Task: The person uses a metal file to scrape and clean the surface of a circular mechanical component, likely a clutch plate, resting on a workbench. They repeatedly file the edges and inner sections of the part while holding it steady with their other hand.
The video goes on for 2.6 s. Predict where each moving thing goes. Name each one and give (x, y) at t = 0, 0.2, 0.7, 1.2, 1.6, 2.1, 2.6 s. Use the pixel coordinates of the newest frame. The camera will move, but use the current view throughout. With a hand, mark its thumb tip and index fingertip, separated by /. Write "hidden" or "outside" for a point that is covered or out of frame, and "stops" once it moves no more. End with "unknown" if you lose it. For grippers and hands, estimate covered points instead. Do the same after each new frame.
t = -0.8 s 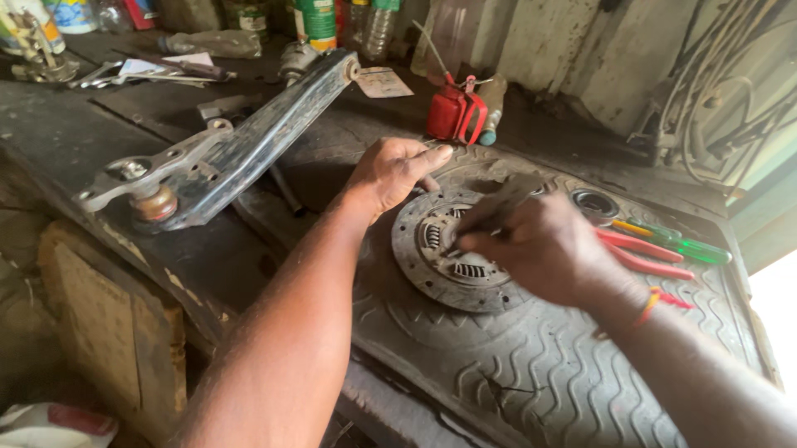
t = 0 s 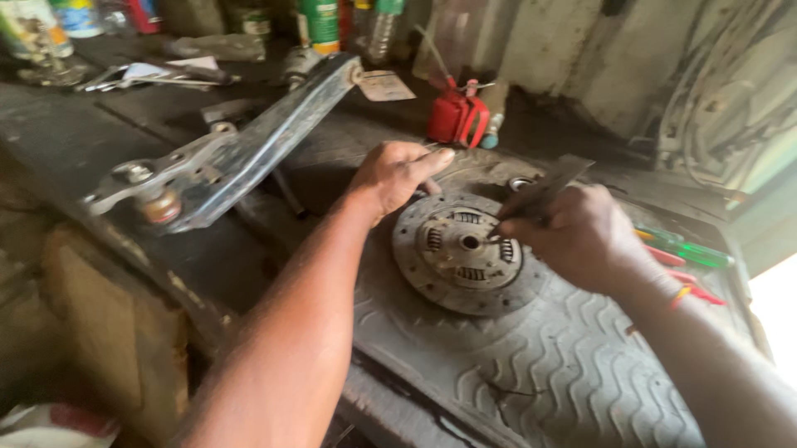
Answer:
flat metal file: (539, 195) (504, 211) (534, 219) (522, 196) (531, 190) (534, 185) (491, 217)
right hand: (503, 229)/(507, 221) (478, 243)/(476, 235) (496, 245)/(492, 230) (486, 222)/(484, 209) (500, 221)/(500, 210) (502, 216)/(504, 208) (457, 237)/(454, 222)

